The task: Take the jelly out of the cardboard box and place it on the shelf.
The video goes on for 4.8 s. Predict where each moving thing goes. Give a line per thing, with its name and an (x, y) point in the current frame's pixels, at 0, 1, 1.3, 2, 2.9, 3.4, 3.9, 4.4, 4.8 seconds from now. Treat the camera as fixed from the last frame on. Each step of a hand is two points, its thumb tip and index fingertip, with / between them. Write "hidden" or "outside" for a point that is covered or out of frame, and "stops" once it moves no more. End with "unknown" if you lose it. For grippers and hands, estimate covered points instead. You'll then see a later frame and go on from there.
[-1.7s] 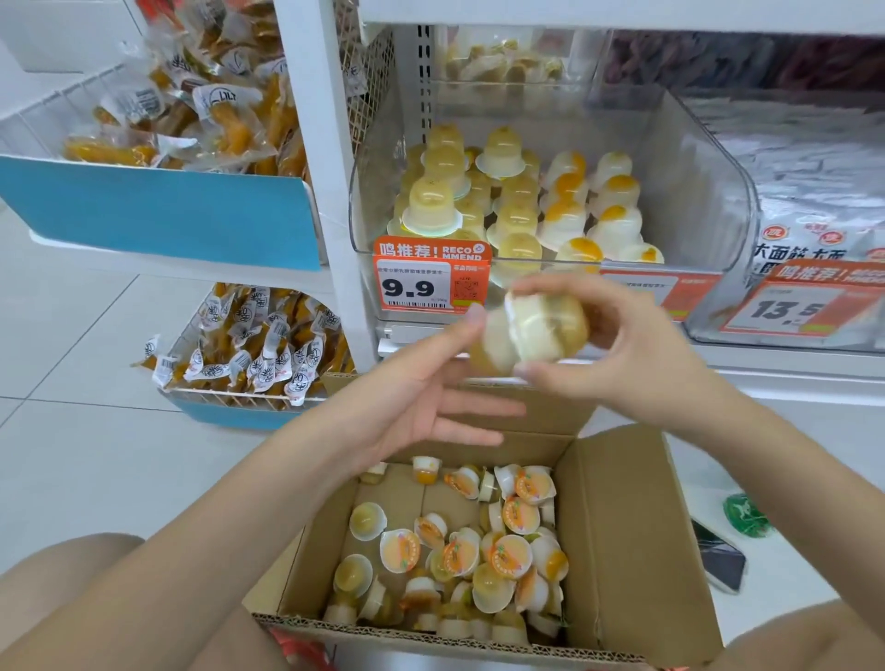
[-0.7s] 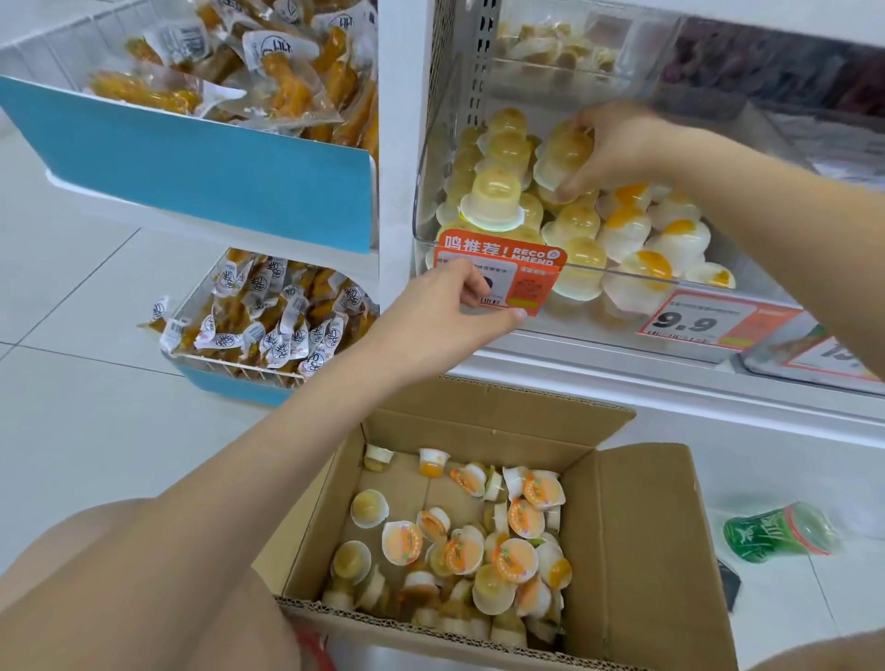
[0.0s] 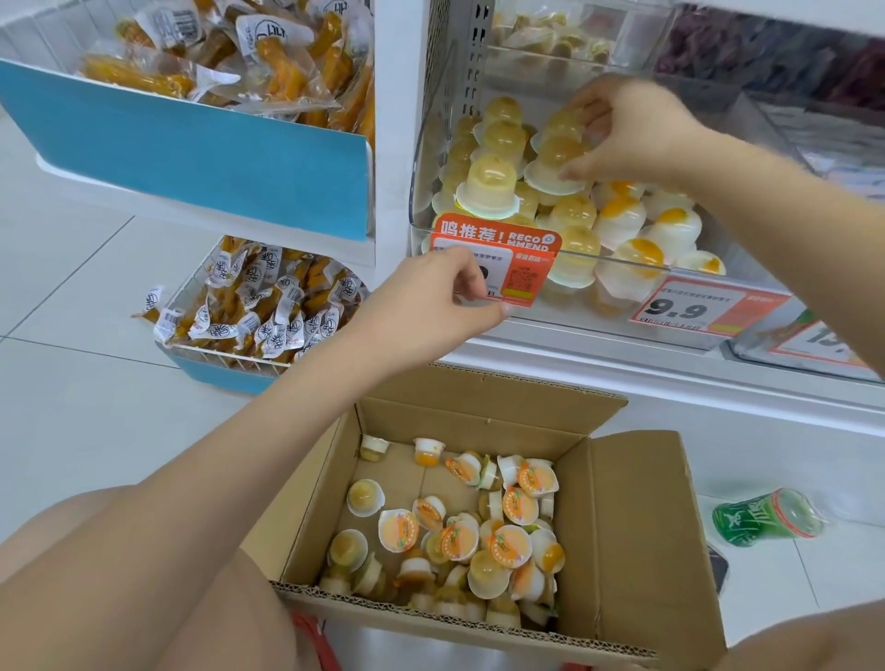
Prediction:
yellow jelly cup: (347, 549) (356, 547) (358, 546) (419, 475) (537, 411) (639, 180) (547, 204) hidden hidden
yellow jelly cup with green lid: hidden hidden hidden (476, 498) (587, 415) (686, 179) (561, 179) (554, 194) (557, 198)
left hand: (512, 301)/(484, 292) (381, 531)/(376, 526) (360, 541)/(359, 533) (407, 503)/(418, 466) (590, 409)/(578, 405) (549, 324)/(526, 295) (537, 305)/(526, 283) (538, 305)/(523, 278) (518, 328)/(511, 290)
right hand: (551, 178)/(567, 107) (411, 586)/(392, 563) (375, 589)/(378, 554) (474, 533)/(472, 483) (547, 472)/(542, 362) (613, 208)/(656, 136) (537, 228)/(547, 155) (537, 243)/(534, 170) (580, 226)/(590, 155)

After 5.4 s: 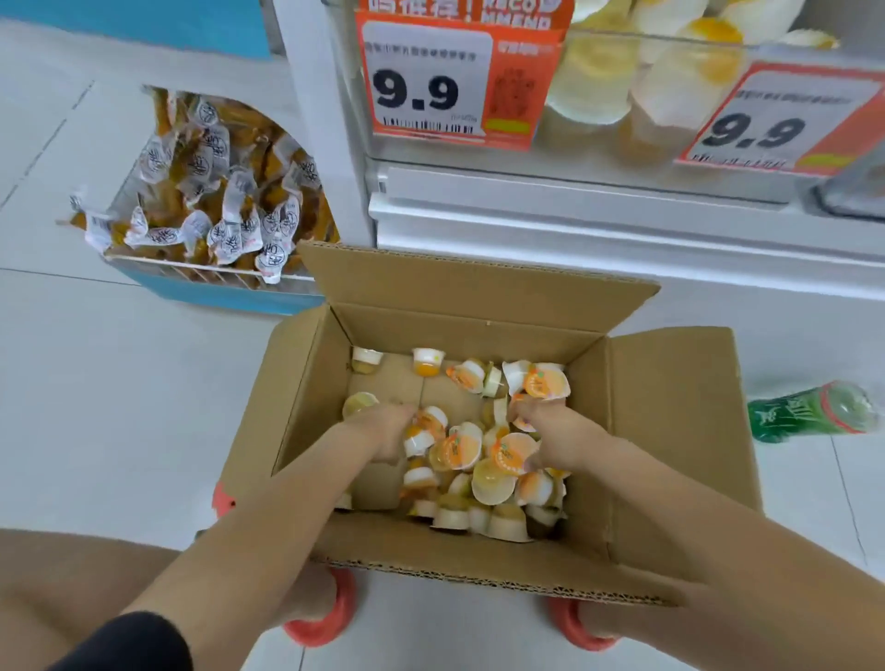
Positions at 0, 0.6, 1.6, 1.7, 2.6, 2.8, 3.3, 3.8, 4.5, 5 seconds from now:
white and orange jelly cup: (426, 429) (425, 424) (543, 295) (545, 291) outside hidden hidden hidden hidden hidden
white and orange jelly cup: (514, 451) (504, 431) (652, 306) (648, 300) outside outside outside outside stops
left hand: (399, 456)/(415, 417) (425, 420)/(421, 405) (620, 306)/(607, 247) (633, 305)/(611, 237) (516, 152)/(487, 120) unknown
right hand: (521, 471)/(509, 419) (494, 457)/(493, 415) (549, 369)/(549, 196) (547, 362)/(550, 177) outside unknown

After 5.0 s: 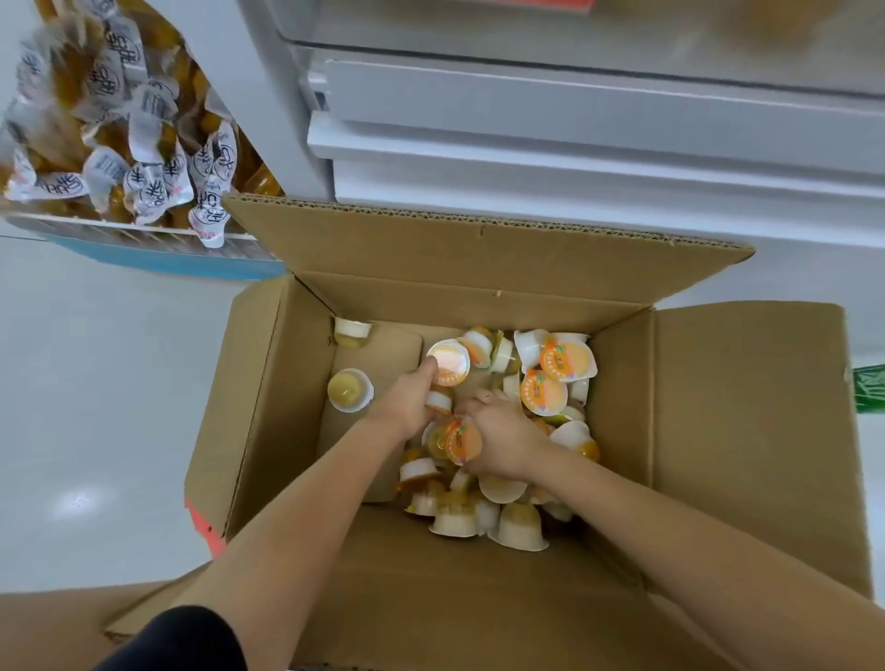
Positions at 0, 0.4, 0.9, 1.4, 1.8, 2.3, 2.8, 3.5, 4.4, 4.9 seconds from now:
white and orange jelly cup: (437, 403) (422, 409) (573, 547) hidden hidden outside outside hidden hidden hidden
white and orange jelly cup: (462, 440) (485, 424) (845, 570) hidden hidden hidden outside outside hidden hidden
right hand: (459, 467)/(455, 414) (477, 461)/(484, 402) (586, 607)/(698, 396) unknown

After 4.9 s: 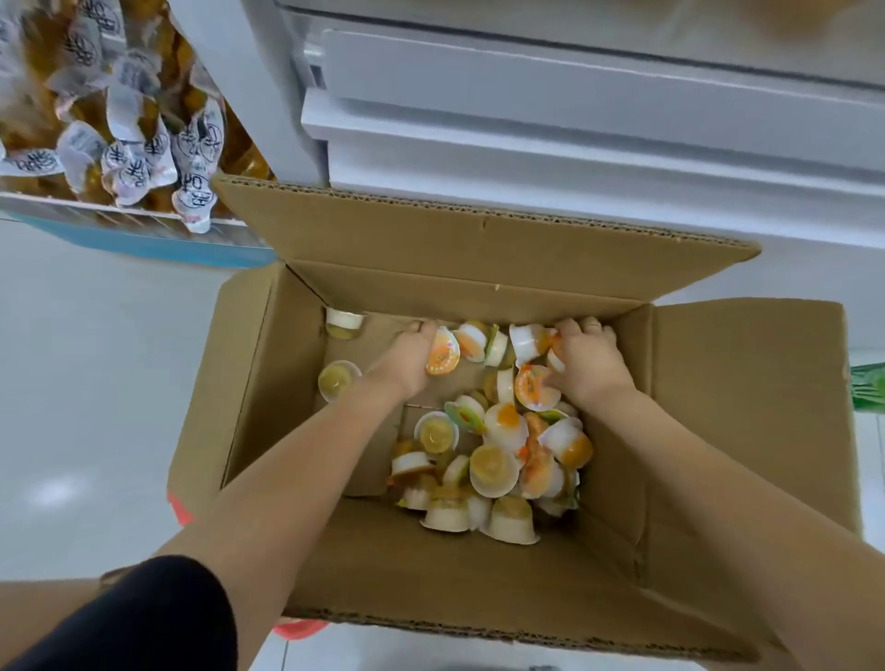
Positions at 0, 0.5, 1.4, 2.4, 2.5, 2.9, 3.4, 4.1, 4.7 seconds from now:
white and orange jelly cup: (440, 350) (448, 345) hidden hidden hidden outside hidden hidden hidden
white and orange jelly cup: (560, 353) (558, 348) outside hidden hidden outside outside hidden hidden
left hand: (432, 376)/(434, 328) (453, 376)/(441, 329) unknown

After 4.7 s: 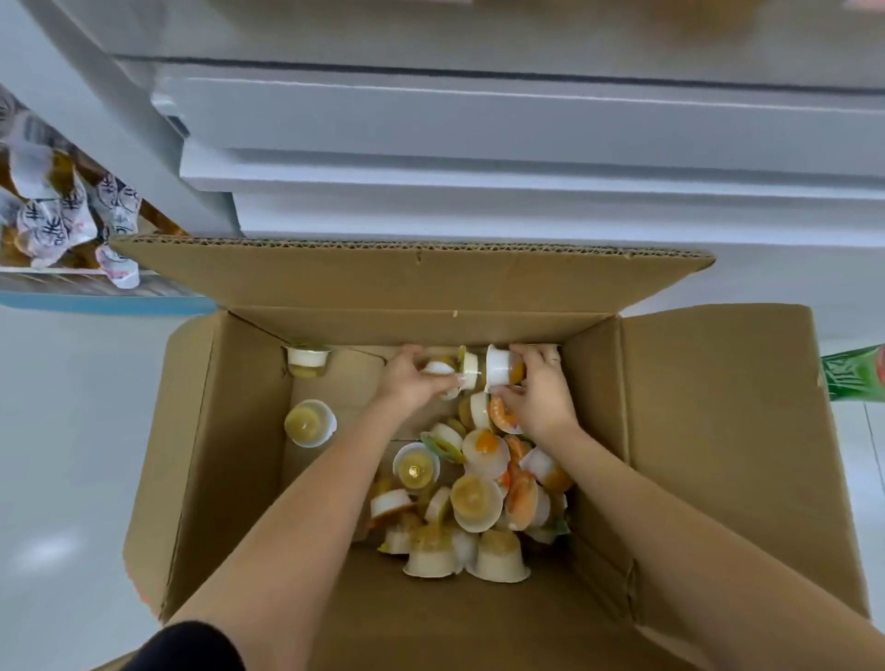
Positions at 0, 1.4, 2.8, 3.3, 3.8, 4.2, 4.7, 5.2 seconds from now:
white and orange jelly cup: (503, 367) hidden outside outside hidden hidden hidden hidden

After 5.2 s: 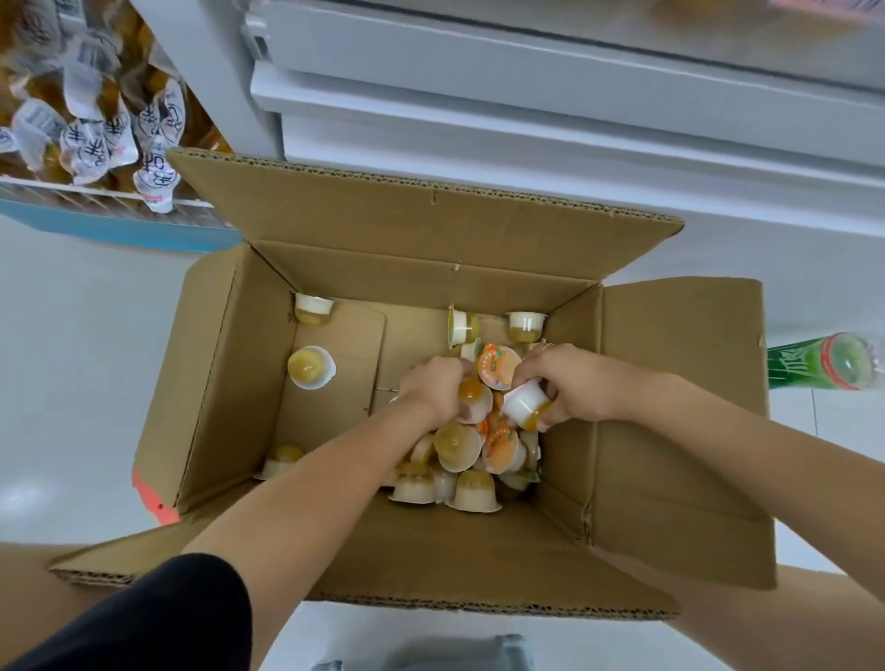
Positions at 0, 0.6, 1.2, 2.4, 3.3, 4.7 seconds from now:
white and orange jelly cup: (473, 398) (561, 311) (524, 369) outside hidden hidden
white and orange jelly cup: (527, 404) (685, 386) hidden outside hidden hidden
white and orange jelly cup: hidden hidden (508, 511) (508, 511) (508, 511) (488, 442)
left hand: (472, 412)/(473, 377) (594, 333)/(615, 253) unknown
right hand: (536, 427)/(509, 385) (679, 460)/(729, 302) unknown

